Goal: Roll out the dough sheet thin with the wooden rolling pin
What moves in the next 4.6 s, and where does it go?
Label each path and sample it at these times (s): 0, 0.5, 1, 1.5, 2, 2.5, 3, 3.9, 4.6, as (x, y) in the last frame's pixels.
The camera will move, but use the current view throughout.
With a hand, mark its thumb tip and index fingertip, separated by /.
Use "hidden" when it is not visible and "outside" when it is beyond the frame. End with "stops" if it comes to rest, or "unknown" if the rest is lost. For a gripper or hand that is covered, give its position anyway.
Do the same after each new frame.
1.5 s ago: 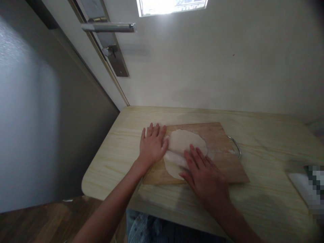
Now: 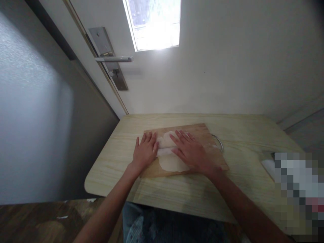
wooden rolling pin: (170, 151) (172, 152) (171, 157) (168, 166) (172, 152) (171, 152) (167, 164) (170, 149) (171, 156)
left hand: (157, 143)/(156, 134) (158, 146)/(157, 136) (158, 153)/(158, 141) (158, 168)/(156, 151) (161, 144)/(160, 135) (162, 143)/(160, 132) (157, 161)/(157, 147) (168, 130)/(163, 124) (167, 136)/(162, 126)
right hand: (173, 149)/(170, 136) (178, 142)/(177, 133) (178, 160)/(181, 141) (177, 189)/(180, 166) (177, 146)/(178, 132) (176, 151)/(180, 135) (175, 177)/(179, 155) (177, 152)/(180, 139) (172, 166)/(176, 147)

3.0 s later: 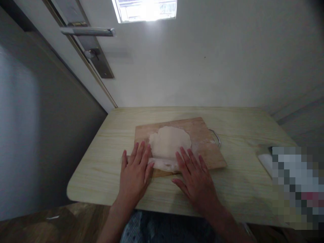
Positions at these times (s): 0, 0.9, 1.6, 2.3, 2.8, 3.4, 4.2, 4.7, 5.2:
wooden rolling pin: (163, 164) (166, 147) (167, 155) (161, 165) (160, 171) (186, 133) (193, 127) (195, 124) (194, 124)
pale dough sheet: (170, 145) (170, 145) (170, 145) (170, 145) (170, 145) (170, 145) (172, 149) (179, 145) (165, 142)
left hand: (151, 162)/(151, 146) (163, 126)/(157, 119) (162, 133)/(156, 122) (151, 146)/(150, 133) (143, 158)/(141, 143) (140, 163)/(146, 159) (156, 153)/(158, 149) (172, 147)/(166, 136) (177, 144)/(168, 130)
right hand: (172, 178)/(176, 154) (173, 150)/(176, 135) (169, 167)/(173, 145) (165, 181)/(166, 160) (177, 185)/(161, 175) (197, 139)/(195, 134) (207, 135)/(205, 131) (211, 134)/(210, 131) (210, 134)/(209, 131)

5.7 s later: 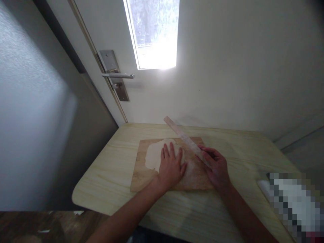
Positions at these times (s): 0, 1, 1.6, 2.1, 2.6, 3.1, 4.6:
wooden rolling pin: (189, 142) (189, 141) (188, 141) (187, 143) (179, 150) (174, 156) (176, 161)
left hand: (187, 163)/(181, 148) (163, 166)/(162, 148) (166, 179)/(163, 154) (172, 177)/(167, 155) (170, 189)/(166, 167) (157, 141)/(158, 137) (165, 144)/(162, 135)
right hand: (203, 153)/(204, 150) (203, 152)/(204, 150) (202, 151)/(203, 149) (200, 152)/(201, 149) (194, 156)/(192, 153) (189, 163)/(187, 158) (196, 164)/(185, 156)

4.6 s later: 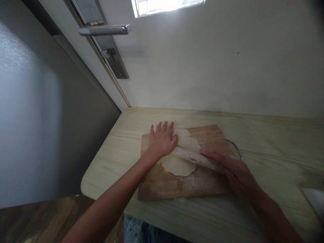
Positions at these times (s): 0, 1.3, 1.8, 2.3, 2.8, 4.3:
left hand: (176, 135)/(173, 123) (171, 138)/(169, 127) (174, 128)/(170, 121) (174, 130)/(171, 125) (175, 129)/(170, 124) (178, 137)/(179, 130)
right hand: (219, 164)/(205, 154) (224, 163)/(211, 156) (226, 158)/(214, 148) (226, 156)/(212, 147) (226, 158)/(213, 145) (195, 162)/(189, 144)

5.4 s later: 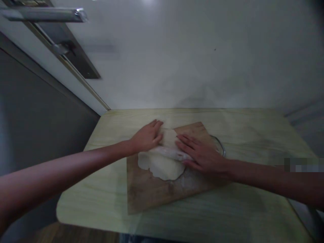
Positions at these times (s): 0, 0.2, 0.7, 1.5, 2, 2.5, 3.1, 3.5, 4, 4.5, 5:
wooden rolling pin: (177, 155) (177, 151) (176, 152) (172, 166) (172, 155) (174, 149) (170, 154) (170, 153) (175, 154) (175, 148) (175, 145)
left hand: (162, 134)/(163, 124) (160, 132)/(158, 120) (157, 135)/(154, 123) (151, 155)/(151, 141) (155, 138)/(154, 129) (156, 132)/(154, 124) (154, 135)/(153, 123) (154, 136)/(152, 125) (166, 140)/(165, 132) (168, 136)/(166, 127) (169, 136)/(166, 124)
right hand: (181, 162)/(175, 144) (182, 156)/(179, 138) (185, 153)/(184, 140) (180, 171)/(182, 150) (180, 151)/(181, 137) (179, 142)/(181, 131) (179, 148)/(177, 133) (179, 147)/(177, 131) (177, 148)/(174, 134) (172, 140)/(170, 129) (171, 139)/(170, 129)

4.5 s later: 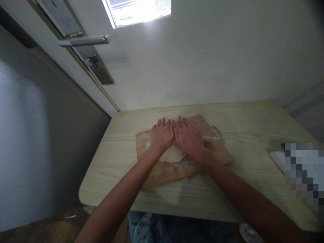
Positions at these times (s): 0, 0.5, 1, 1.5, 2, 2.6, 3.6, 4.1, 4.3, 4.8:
wooden rolling pin: (178, 138) (178, 136) (178, 140) (178, 138) (177, 133) (176, 132) (175, 142) (175, 140) (175, 132) (173, 132)
right hand: (175, 130)/(173, 123) (174, 130)/(172, 122) (175, 132)/(172, 124) (174, 130)/(172, 122) (174, 128)/(172, 120) (174, 128)/(174, 120) (173, 134)/(170, 123) (173, 133)/(170, 123) (172, 123)/(171, 117) (171, 124)/(171, 122)

